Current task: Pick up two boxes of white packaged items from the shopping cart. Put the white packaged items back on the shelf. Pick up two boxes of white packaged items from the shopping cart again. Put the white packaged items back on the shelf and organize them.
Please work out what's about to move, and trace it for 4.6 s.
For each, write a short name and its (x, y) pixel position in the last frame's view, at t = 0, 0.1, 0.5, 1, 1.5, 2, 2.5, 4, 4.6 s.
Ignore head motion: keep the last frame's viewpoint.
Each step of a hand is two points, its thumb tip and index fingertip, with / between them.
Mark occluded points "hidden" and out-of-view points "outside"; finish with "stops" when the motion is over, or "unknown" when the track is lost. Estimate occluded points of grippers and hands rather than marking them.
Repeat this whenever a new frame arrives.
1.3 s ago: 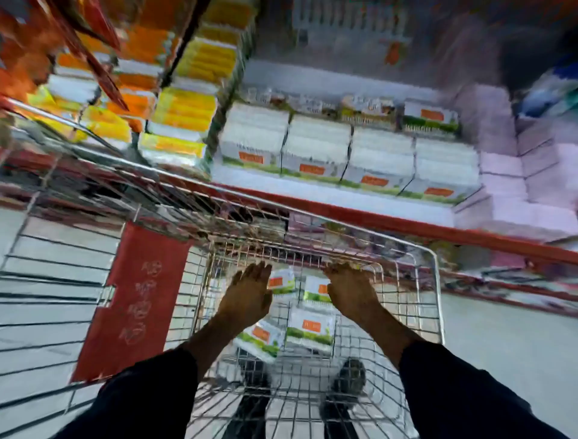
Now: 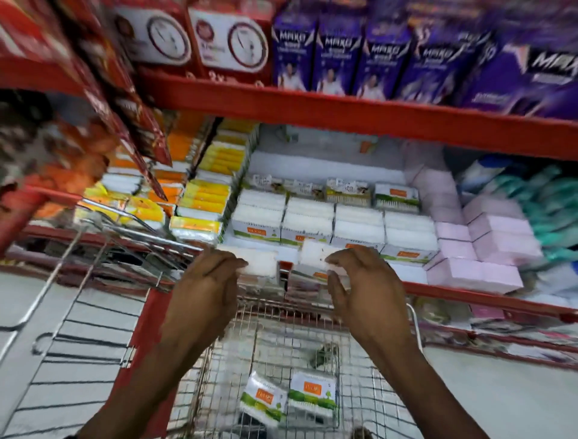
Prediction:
white cotton swab box with orange and green label: (253, 268) (251, 245) (255, 235) (257, 241) (256, 241) (250, 239) stops
white cotton swab box with orange and green label: (321, 263) (318, 247) (298, 242) (298, 244) (299, 246) stops
white cotton swab box with orange and green label: (263, 399) (263, 399) (263, 399) (263, 399) (263, 399) (263, 399) (268, 405) (381, 253) (370, 255)
white cotton swab box with orange and green label: (312, 394) (312, 394) (312, 394) (312, 394) (312, 394) (312, 394) (310, 395) (424, 257) (409, 263)
left hand: (229, 276)/(242, 264) (230, 256)/(242, 245) (237, 240)/(249, 229) (237, 245)/(251, 233) (239, 247)/(252, 234) (267, 359)/(277, 336) (259, 388)/(272, 378) (361, 256)/(380, 243) (354, 261)/(370, 248)
right hand: (333, 275)/(329, 263) (332, 259)/(330, 247) (311, 247)/(301, 235) (310, 248)/(299, 237) (308, 250)/(299, 237) (318, 358)/(311, 341) (319, 379)/(314, 365) (449, 267)/(431, 250) (432, 271)/(413, 254)

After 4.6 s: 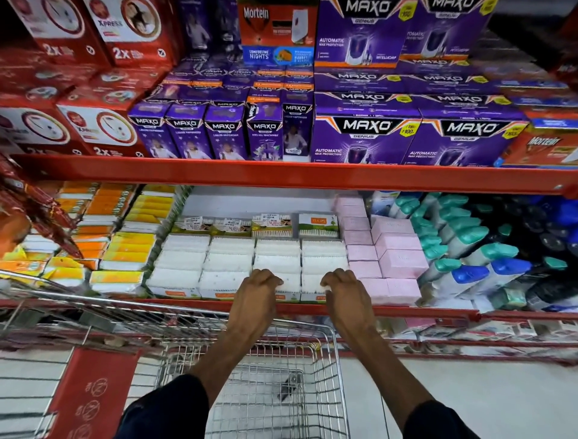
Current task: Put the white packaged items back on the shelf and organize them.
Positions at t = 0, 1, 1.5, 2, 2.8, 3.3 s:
left hand: (266, 294)/(281, 279) (235, 294)/(241, 279) (216, 294)/(230, 281) (184, 304)/(183, 279) (185, 312)/(180, 278) (186, 310)/(178, 275)
right hand: (338, 294)/(321, 280) (293, 288)/(288, 277) (282, 288)/(275, 282) (209, 308)/(216, 274) (247, 306)/(270, 273) (273, 305)/(303, 270)

